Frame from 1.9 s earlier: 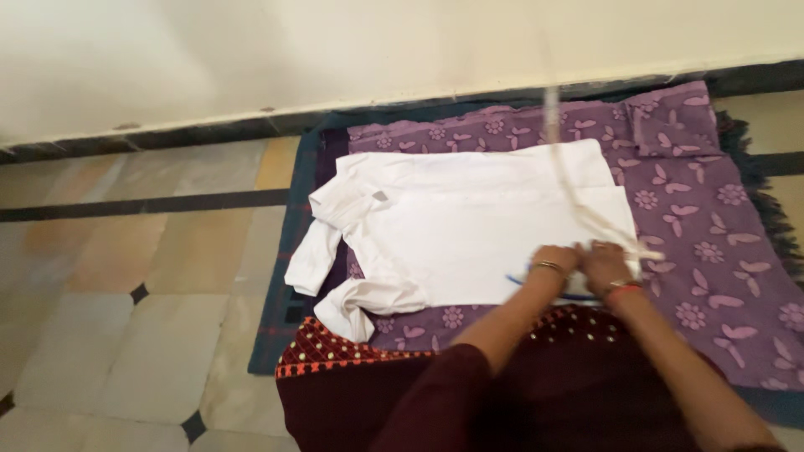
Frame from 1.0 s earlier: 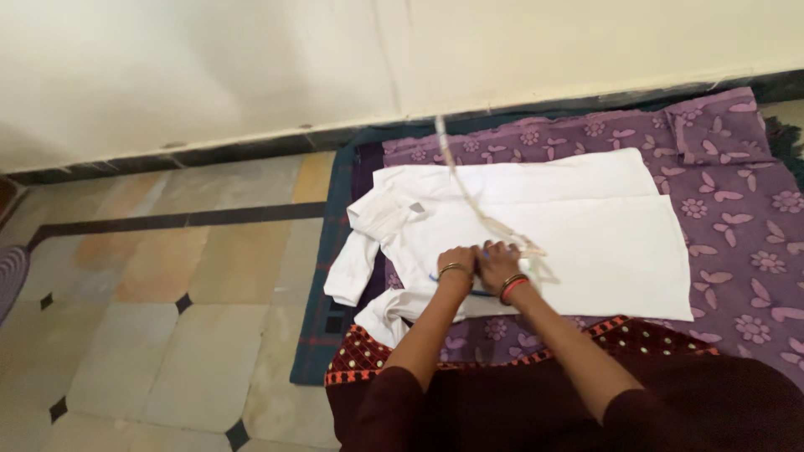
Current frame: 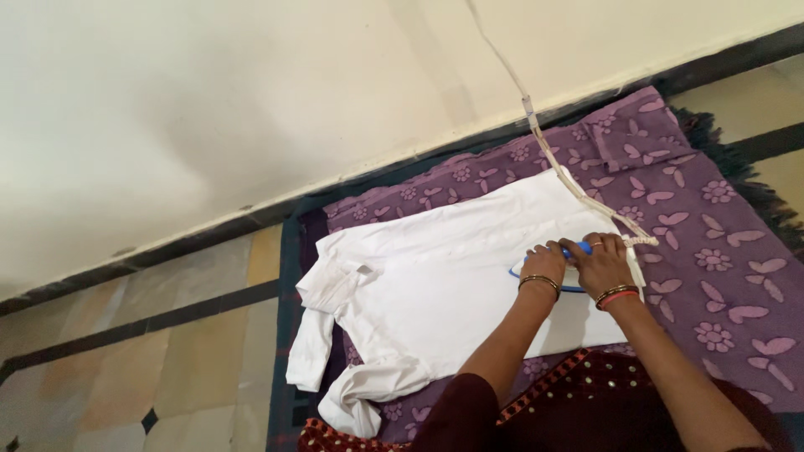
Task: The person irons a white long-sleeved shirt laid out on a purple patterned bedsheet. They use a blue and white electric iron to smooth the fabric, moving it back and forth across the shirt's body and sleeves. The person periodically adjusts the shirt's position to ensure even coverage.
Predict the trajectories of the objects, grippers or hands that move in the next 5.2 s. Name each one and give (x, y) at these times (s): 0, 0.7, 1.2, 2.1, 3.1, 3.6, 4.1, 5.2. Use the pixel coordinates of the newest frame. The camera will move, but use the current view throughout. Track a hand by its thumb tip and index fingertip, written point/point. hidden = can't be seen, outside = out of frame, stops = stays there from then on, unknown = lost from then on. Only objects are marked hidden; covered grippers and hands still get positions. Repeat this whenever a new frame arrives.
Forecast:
blue and white electric iron: (577, 266) (402, 306) (400, 311) (399, 314) (419, 339) (382, 335) (367, 317) (386, 319)
white long-sleeved shirt: (465, 284) (465, 284) (465, 284) (465, 284) (435, 277) (427, 264) stops
left hand: (550, 268)/(545, 246) (383, 301)/(383, 295) (386, 300)/(385, 296) (375, 302)/(372, 283) (334, 331)/(333, 303) (319, 317)/(313, 294) (354, 308)/(352, 298) (384, 292)/(386, 290)
right hand: (573, 260)/(562, 242) (389, 302)/(384, 284) (386, 300)/(384, 288) (382, 312)/(389, 295) (410, 334)/(413, 315) (373, 333)/(374, 314) (357, 312)/(362, 299) (386, 324)/(389, 310)

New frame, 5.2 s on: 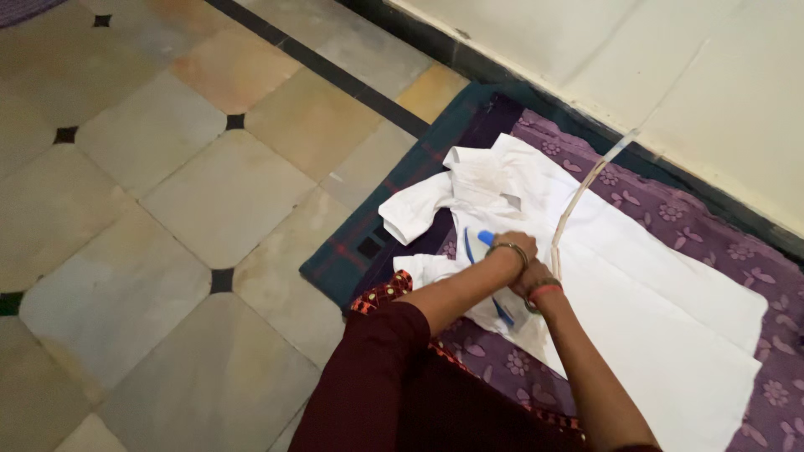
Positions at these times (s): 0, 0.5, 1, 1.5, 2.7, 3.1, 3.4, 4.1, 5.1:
blue and white electric iron: (505, 272) (528, 313) (520, 269) (515, 262) (523, 239) (525, 279) (524, 273) (531, 304) (541, 314)
white long-sleeved shirt: (584, 276) (584, 276) (584, 276) (571, 250) (582, 281) stops
left hand: (529, 255)/(526, 253) (552, 300)/(547, 295) (529, 241)/(532, 234) (477, 160)/(479, 160) (527, 236)/(535, 211) (526, 286)/(540, 254) (527, 276)/(541, 251) (539, 302)/(551, 284) (544, 310)/(558, 285)
right hand: (503, 277)/(511, 267) (531, 320)/(542, 321) (517, 265)/(537, 260) (512, 257)/(528, 252) (519, 239)/(533, 238) (519, 282)/(532, 277) (522, 274)/(538, 272) (533, 297)/(546, 302) (537, 308)/(554, 314)

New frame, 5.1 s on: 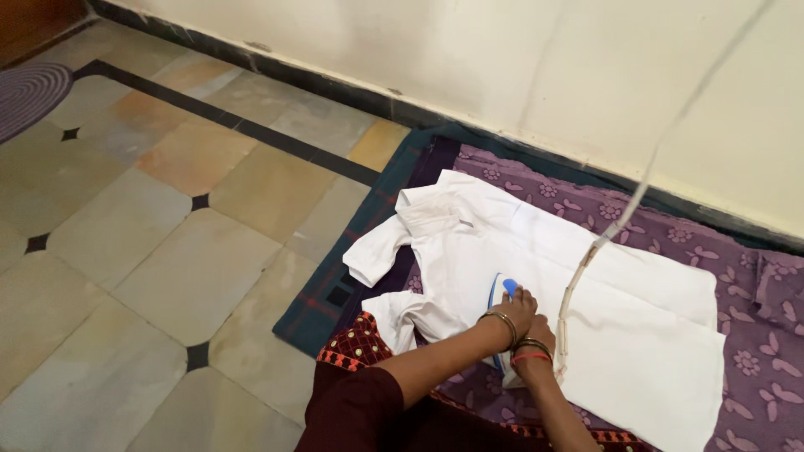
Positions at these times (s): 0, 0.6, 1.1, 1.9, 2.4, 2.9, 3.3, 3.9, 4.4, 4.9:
blue and white electric iron: (519, 329) (522, 301) (536, 322) (545, 337) (550, 304) (568, 357) (578, 313) (583, 368) (592, 326) (582, 382)
left hand: (521, 325)/(530, 297) (524, 294)/(532, 269) (539, 310)/(548, 289) (546, 326)/(559, 304) (550, 295)/(565, 275) (566, 353)/(584, 325) (579, 306)/(595, 286) (582, 361)/(602, 335) (594, 322)/(609, 297) (568, 372)/(569, 349)
right hand: (512, 324)/(531, 327) (518, 297)/(528, 294) (534, 311)/(545, 310) (540, 324)/(546, 326) (552, 294)/(561, 290) (567, 350)/(579, 349) (581, 311)/(588, 310) (583, 359)/(592, 359) (594, 323)/(600, 322) (586, 380)/(581, 353)

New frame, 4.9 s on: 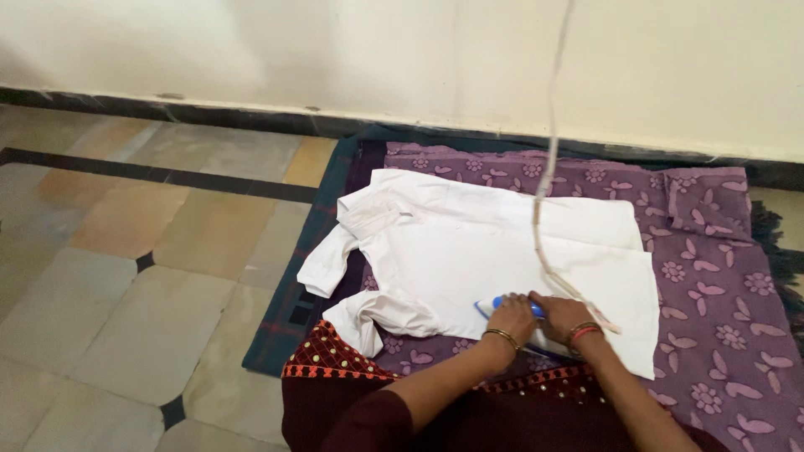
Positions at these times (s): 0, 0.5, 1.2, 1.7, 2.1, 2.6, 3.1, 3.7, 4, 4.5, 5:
blue and white electric iron: (535, 323) (519, 322) (596, 341) (493, 319) (573, 334) (600, 337) (457, 292) (548, 290) (597, 286) (546, 291) (468, 297)
left hand: (521, 317)/(518, 297) (498, 311)/(494, 312) (580, 333)/(576, 332) (473, 325)/(472, 312) (554, 326)/(555, 322) (582, 326)/(579, 322) (440, 281)/(443, 269) (536, 278)/(526, 271) (588, 274)/(578, 271) (526, 282)/(527, 277) (447, 288)/(450, 282)
right hand: (537, 319)/(530, 298) (518, 320)/(524, 316) (599, 345)/(604, 335) (497, 324)/(504, 319) (578, 334)/(579, 327) (594, 333)/(599, 304) (445, 285)/(450, 264) (556, 282)/(550, 266) (611, 274)/(607, 260) (552, 280)/(552, 268) (466, 283)/(466, 274)

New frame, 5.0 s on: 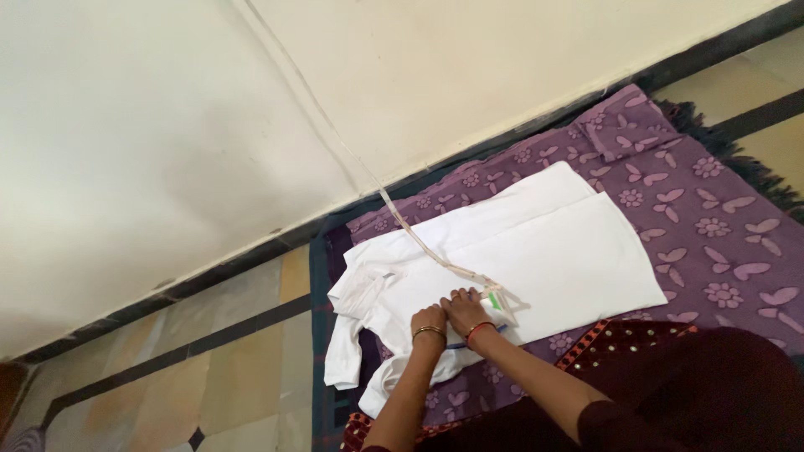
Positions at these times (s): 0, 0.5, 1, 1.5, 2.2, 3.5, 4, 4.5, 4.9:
blue and white electric iron: (460, 321) (567, 287) (552, 293) (477, 335) (599, 301) (587, 304) (549, 306) (444, 321) (498, 304)
left hand: (437, 324)/(438, 317) (543, 286)/(543, 283) (524, 295)/(525, 291) (454, 339)/(455, 332) (571, 295)/(571, 291) (568, 296)/(568, 288) (535, 303)/(534, 296) (422, 325)/(422, 322) (484, 297)/(482, 292)
right hand: (451, 310)/(447, 302) (569, 274)/(556, 263) (546, 285)/(535, 270) (469, 325)/(464, 315) (590, 289)/(581, 275) (587, 296)/(573, 278) (551, 296)/(544, 284) (435, 314)/(432, 307) (490, 296)/(485, 279)

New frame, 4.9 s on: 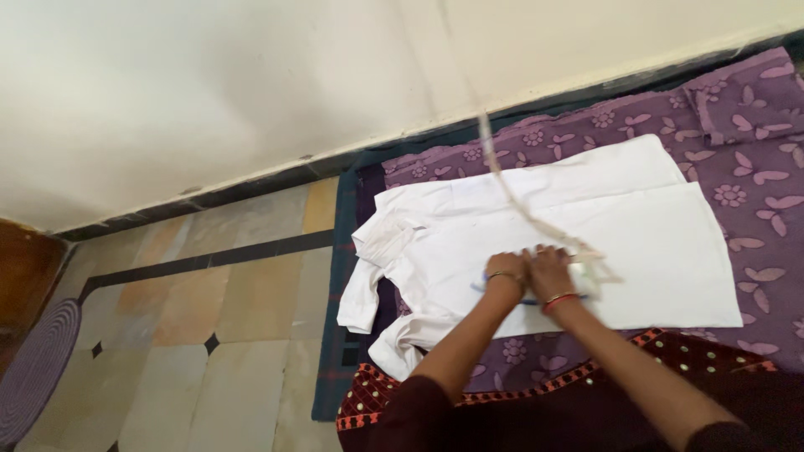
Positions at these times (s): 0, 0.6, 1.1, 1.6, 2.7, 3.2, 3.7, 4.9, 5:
blue and white electric iron: (534, 279) (607, 260) (472, 250) (525, 251) (474, 248) (466, 260) (572, 311) (465, 287) (496, 294)
left hand: (520, 269)/(519, 262) (597, 252)/(601, 235) (459, 244)/(459, 239) (511, 244)/(510, 239) (462, 241)/(463, 239) (449, 251)/(451, 248) (559, 318)/(549, 297) (459, 272)/(456, 268) (490, 282)/(487, 275)
right hand: (529, 269)/(526, 250) (613, 252)/(610, 234) (470, 237)/(467, 227) (527, 239)/(520, 224) (474, 232)/(471, 224) (463, 246)/(458, 237) (585, 305)/(574, 288) (465, 281)/(466, 267) (497, 291)/(500, 285)

